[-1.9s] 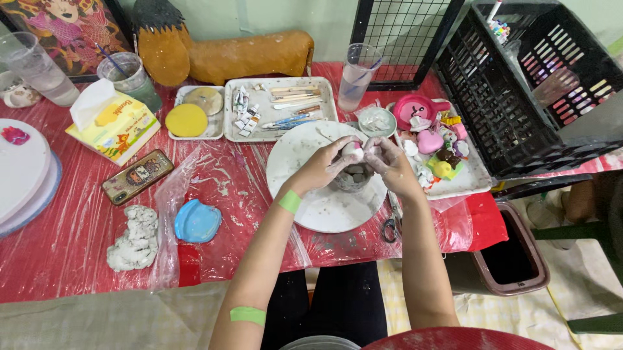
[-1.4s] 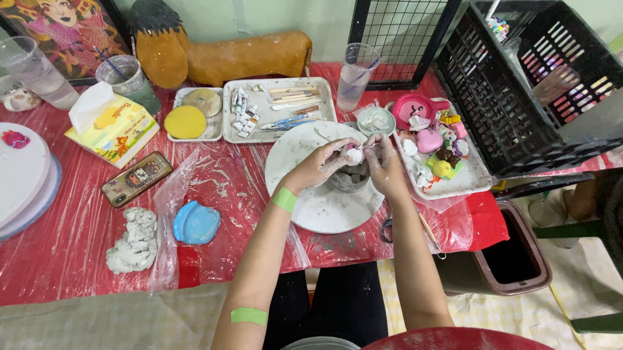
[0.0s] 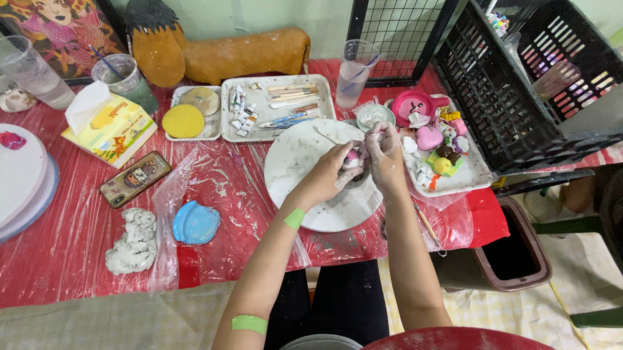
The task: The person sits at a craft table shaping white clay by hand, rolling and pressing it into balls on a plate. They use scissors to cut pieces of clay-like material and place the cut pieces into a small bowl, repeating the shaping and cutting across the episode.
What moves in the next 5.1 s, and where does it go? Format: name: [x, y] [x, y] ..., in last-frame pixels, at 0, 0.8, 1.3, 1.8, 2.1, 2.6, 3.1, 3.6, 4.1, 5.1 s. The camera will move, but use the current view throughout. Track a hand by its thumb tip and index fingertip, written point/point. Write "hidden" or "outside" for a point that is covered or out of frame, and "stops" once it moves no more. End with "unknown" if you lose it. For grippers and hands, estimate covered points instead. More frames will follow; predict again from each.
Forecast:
white clay ball: [350, 158] [326, 163] [314, 155] [316, 161] [302, 176] [261, 193] [320, 180] [325, 184] [334, 189] [333, 187]
small pink figurine mold: [353, 155] [337, 162] [333, 162] [329, 162] hidden hidden hidden [336, 177] [340, 180] [348, 185]
left hand: [358, 170]/[354, 141] [335, 178]/[333, 136] [324, 164]/[316, 138] [324, 172]/[317, 147] [307, 189]/[303, 163] [268, 199]/[264, 177] [320, 181]/[316, 164] [334, 197]/[324, 166] [338, 202]/[334, 175] [340, 198]/[336, 172]
right hand: [371, 135]/[374, 133] [337, 172]/[336, 155] [357, 164]/[356, 163] [334, 171]/[334, 154] [332, 157]/[329, 153] [405, 143]/[403, 136] [386, 147]/[389, 142] [344, 190]/[349, 173] [354, 179]/[355, 178] [346, 190]/[349, 179]

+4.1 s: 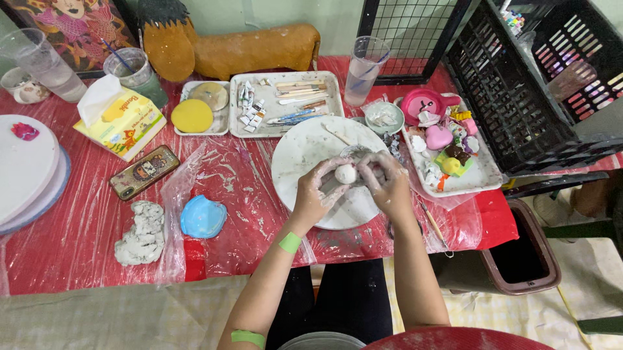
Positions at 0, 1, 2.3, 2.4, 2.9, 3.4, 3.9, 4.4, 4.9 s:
white clay ball: [346, 174] [344, 172] [357, 164] [351, 162] [353, 160] [247, 164] [249, 183] stops
small pink figurine mold: [351, 167] [357, 172] hidden hidden hidden hidden [354, 184] [360, 174] [360, 176]
left hand: [348, 188]/[345, 162] [351, 184]/[347, 159] [364, 167]/[366, 152] [356, 163]/[356, 151] [354, 169]/[354, 147] [245, 164]/[231, 145] [347, 190]/[349, 176] [350, 174]/[350, 167] [348, 181]/[350, 170]
right hand: [364, 166]/[365, 165] [356, 177]/[359, 167] [393, 157]/[386, 153] [392, 158]/[388, 151] [387, 160]/[383, 156] [378, 174]/[375, 172] [356, 188]/[364, 179] [359, 175]/[359, 163] [359, 178]/[359, 175]

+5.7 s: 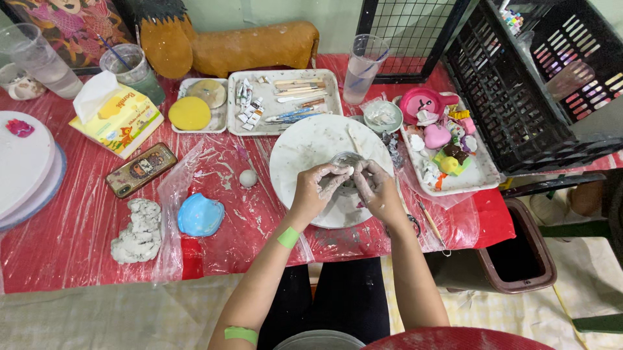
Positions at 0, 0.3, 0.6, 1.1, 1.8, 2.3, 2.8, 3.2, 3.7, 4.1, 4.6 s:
small pink figurine mold: [365, 180] [368, 182] [370, 183] [370, 182] [374, 167] [377, 158] [340, 164] [335, 161] stops
left hand: [343, 178]/[345, 171] [342, 176]/[344, 168] [344, 178]/[347, 169] [343, 176]/[345, 168] [341, 169]/[342, 160] [357, 178]/[355, 159] [330, 169]/[330, 161] [332, 166]/[330, 164] [328, 163]/[335, 167] [336, 167]/[333, 162] [334, 170]/[334, 167]
right hand: [353, 176]/[355, 176] [351, 176]/[368, 166] [354, 180]/[373, 159] [354, 177]/[372, 159] [397, 149]/[404, 149] [380, 164]/[380, 145] [352, 162]/[349, 155] [342, 171]/[342, 157] [347, 166]/[342, 160] [346, 171]/[346, 162] [352, 169]/[347, 164]

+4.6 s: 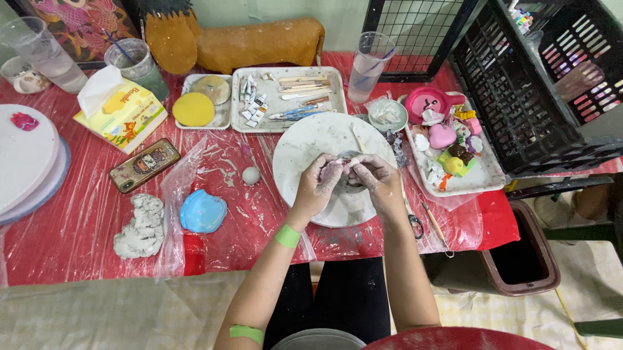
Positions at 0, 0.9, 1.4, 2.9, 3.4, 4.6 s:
small pink figurine mold: [341, 163] [353, 169] [354, 170] [360, 185] [352, 184] [431, 151]
small white clay piece: hidden [344, 167] [341, 165] [339, 180] [333, 181] [324, 165]
left hand: [339, 168]/[339, 166] [338, 171]/[338, 160] [339, 171]/[332, 165] [333, 184]/[333, 173] [325, 183]/[326, 174] [324, 170]/[321, 156]
right hand: [357, 167]/[352, 163] [354, 174]/[354, 162] [348, 171]/[349, 165] [344, 187]/[351, 178] [338, 187]/[343, 179] [414, 150]/[422, 151]

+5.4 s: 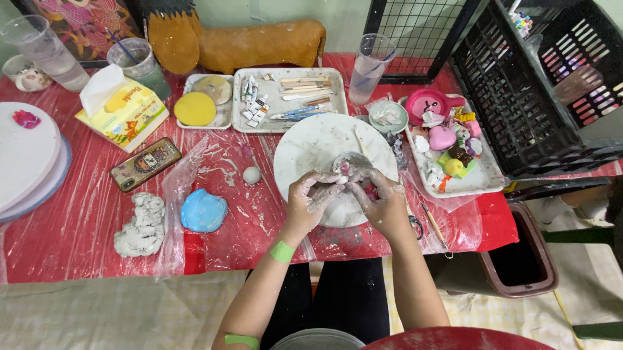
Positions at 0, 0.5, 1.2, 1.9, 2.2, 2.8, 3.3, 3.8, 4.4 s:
small pink figurine mold: [370, 191] [397, 182] [431, 172] [367, 205] [363, 185] [316, 206] [315, 199] [322, 201] [319, 208]
small white clay piece: [342, 180] [343, 182] [356, 163] hidden hidden hidden hidden hidden hidden
left hand: [340, 189]/[339, 180] [339, 191]/[339, 180] [350, 170]/[355, 159] [362, 192]/[360, 175] [350, 184]/[351, 174] [305, 206]/[301, 201] [310, 213]/[301, 216] [309, 209]/[308, 193] [312, 216]/[317, 202]
right hand: [351, 187]/[356, 178] [350, 190]/[356, 183] [414, 162]/[420, 159] [371, 182]/[367, 181] [372, 190]/[361, 174] [319, 214]/[320, 200] [315, 204]/[320, 196] [332, 198]/[327, 193] [323, 206]/[321, 202]

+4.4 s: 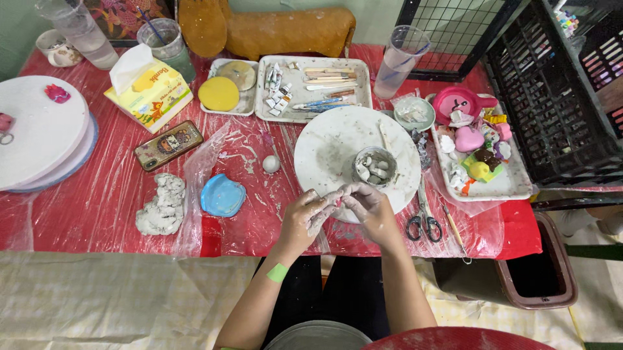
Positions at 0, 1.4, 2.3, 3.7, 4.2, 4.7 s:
white clay ball: [271, 164] [271, 164] [271, 164] [269, 168] [272, 186] [311, 212]
left hand: [333, 208]/[339, 194] [343, 213]/[347, 194] [364, 188]/[362, 175] [269, 180]/[262, 153] [274, 197]/[269, 178] [305, 204]/[318, 203]
right hand: [344, 199]/[342, 195] [352, 210]/[359, 199] [436, 183]/[436, 181] [432, 158]/[449, 139] [420, 201]/[423, 191] [436, 227]/[442, 220]

